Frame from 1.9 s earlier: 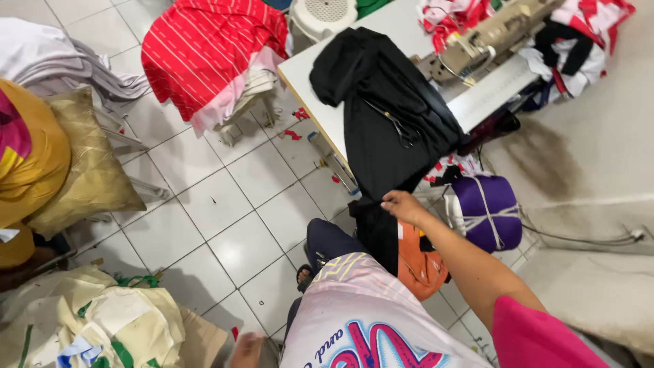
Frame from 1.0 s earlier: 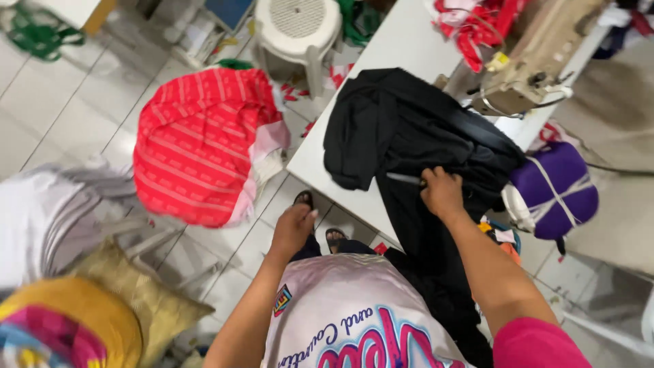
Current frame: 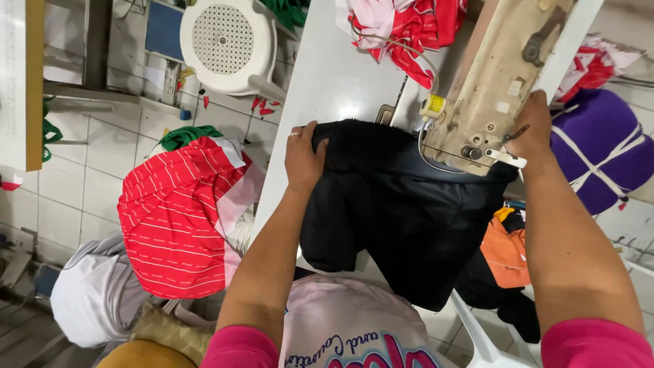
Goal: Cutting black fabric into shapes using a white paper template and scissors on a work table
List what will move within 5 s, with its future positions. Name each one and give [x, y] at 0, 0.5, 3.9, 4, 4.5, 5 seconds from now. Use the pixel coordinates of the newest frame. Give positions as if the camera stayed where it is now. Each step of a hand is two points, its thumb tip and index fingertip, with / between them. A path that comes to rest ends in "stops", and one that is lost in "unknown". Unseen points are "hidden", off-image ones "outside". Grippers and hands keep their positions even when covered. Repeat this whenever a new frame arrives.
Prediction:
black fabric: [399, 204] [390, 214] [387, 179] [393, 182] [399, 172] [397, 168]
left hand: [324, 140]/[315, 123] [319, 166]/[316, 165] [89, 187]/[100, 200] [144, 205]/[148, 210] [248, 220]/[242, 222] [257, 223]/[248, 220]
right hand: [509, 114]/[509, 115] [455, 170]/[469, 171] outside outside [590, 291]/[594, 278] [603, 275]/[618, 274]

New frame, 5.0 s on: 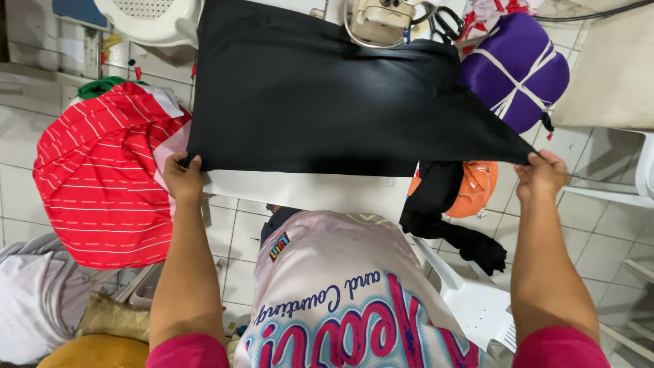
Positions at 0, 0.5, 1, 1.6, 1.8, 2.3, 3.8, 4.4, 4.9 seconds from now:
black fabric: [342, 100] [345, 100] [343, 108] [327, 107] [329, 108] [324, 113] [347, 144] [351, 92] [312, 112]
left hand: [197, 157]/[187, 155] [192, 159]/[184, 153] [193, 162]/[180, 155] [188, 151]/[175, 147] [184, 150]/[171, 146] [190, 158]/[189, 162] [64, 82]/[63, 95] [9, 36]/[5, 56] [169, 144]/[164, 147]
right hand: [531, 157]/[542, 153] [526, 169]/[539, 159] [499, 169]/[511, 165] [418, 162]/[418, 163] [414, 169]/[414, 163] [409, 169]/[414, 176] [585, 175]/[583, 198] outside [426, 194]/[430, 201]

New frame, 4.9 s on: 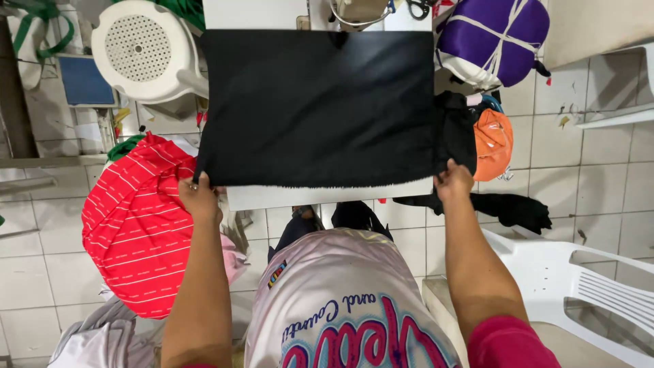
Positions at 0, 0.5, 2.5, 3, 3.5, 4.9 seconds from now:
black fabric: [322, 110] [309, 138] [338, 119] stops
black-handled scissors: [417, 7] [417, 7] hidden [437, 17] [392, 65] [399, 71]
left hand: [203, 174]/[198, 178] [219, 188]/[202, 177] [339, 144]/[315, 110] [348, 141]/[323, 110] [352, 145]/[327, 112] [371, 210]/[361, 176]
right hand: [451, 159]/[457, 165] [437, 188]/[445, 190] unknown

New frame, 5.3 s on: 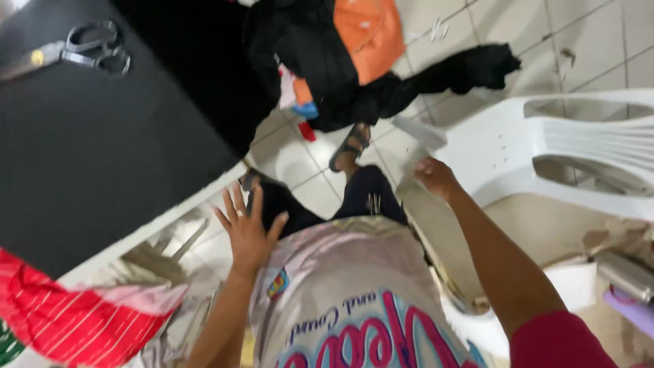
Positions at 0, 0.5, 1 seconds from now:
left hand: [286, 218]/[258, 186] [268, 226]/[256, 217] [208, 286]/[202, 284]
right hand: [414, 175]/[418, 168] [420, 181]/[422, 177] [333, 169]/[336, 163]

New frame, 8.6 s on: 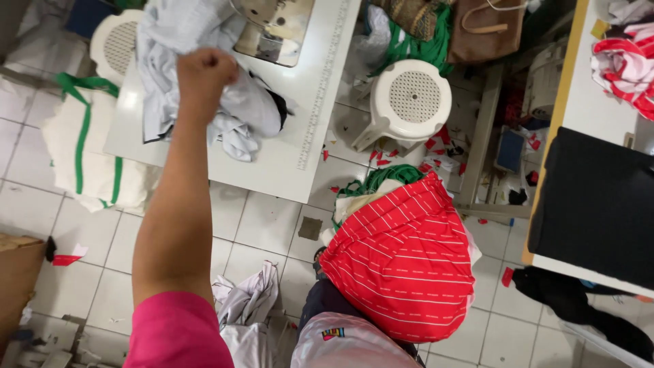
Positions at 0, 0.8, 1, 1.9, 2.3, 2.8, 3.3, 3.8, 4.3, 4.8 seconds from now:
white curved template: [248, 102] [291, 80] [470, 235] outside outside outside [647, 200] [634, 200] [651, 188] [629, 204]
left hand: [228, 66]/[234, 68] [290, 60]/[296, 63] [457, 239]/[471, 244] outside outside [618, 182]/[615, 171] [632, 223]/[611, 212] [594, 193]/[583, 198] [590, 207]/[583, 212] [594, 236]/[574, 238]

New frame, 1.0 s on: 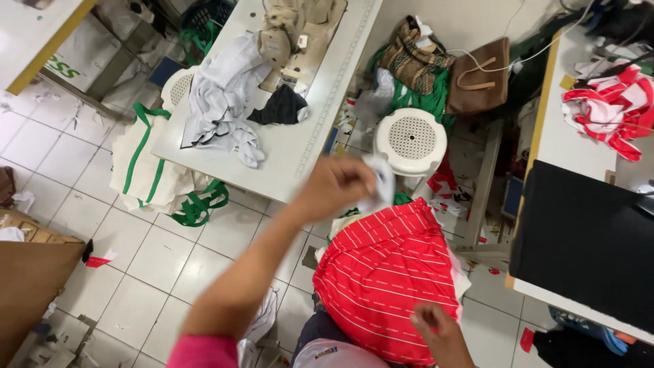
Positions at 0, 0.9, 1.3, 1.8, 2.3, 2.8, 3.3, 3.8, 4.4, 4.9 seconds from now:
white curved template: [376, 184] outside outside [643, 239] [631, 234] [619, 234] [630, 220] [615, 238] [610, 244] [607, 245]
left hand: [368, 188]/[375, 189] outside outside [590, 209]/[585, 199] [616, 255]/[592, 242] [570, 221]/[560, 226] [563, 231]/[558, 237] [574, 264]/[554, 264] [545, 269]/[533, 270] [535, 266]/[530, 268]
right hand: [414, 317]/[415, 312] outside outside outside outside outside outside outside outside outside

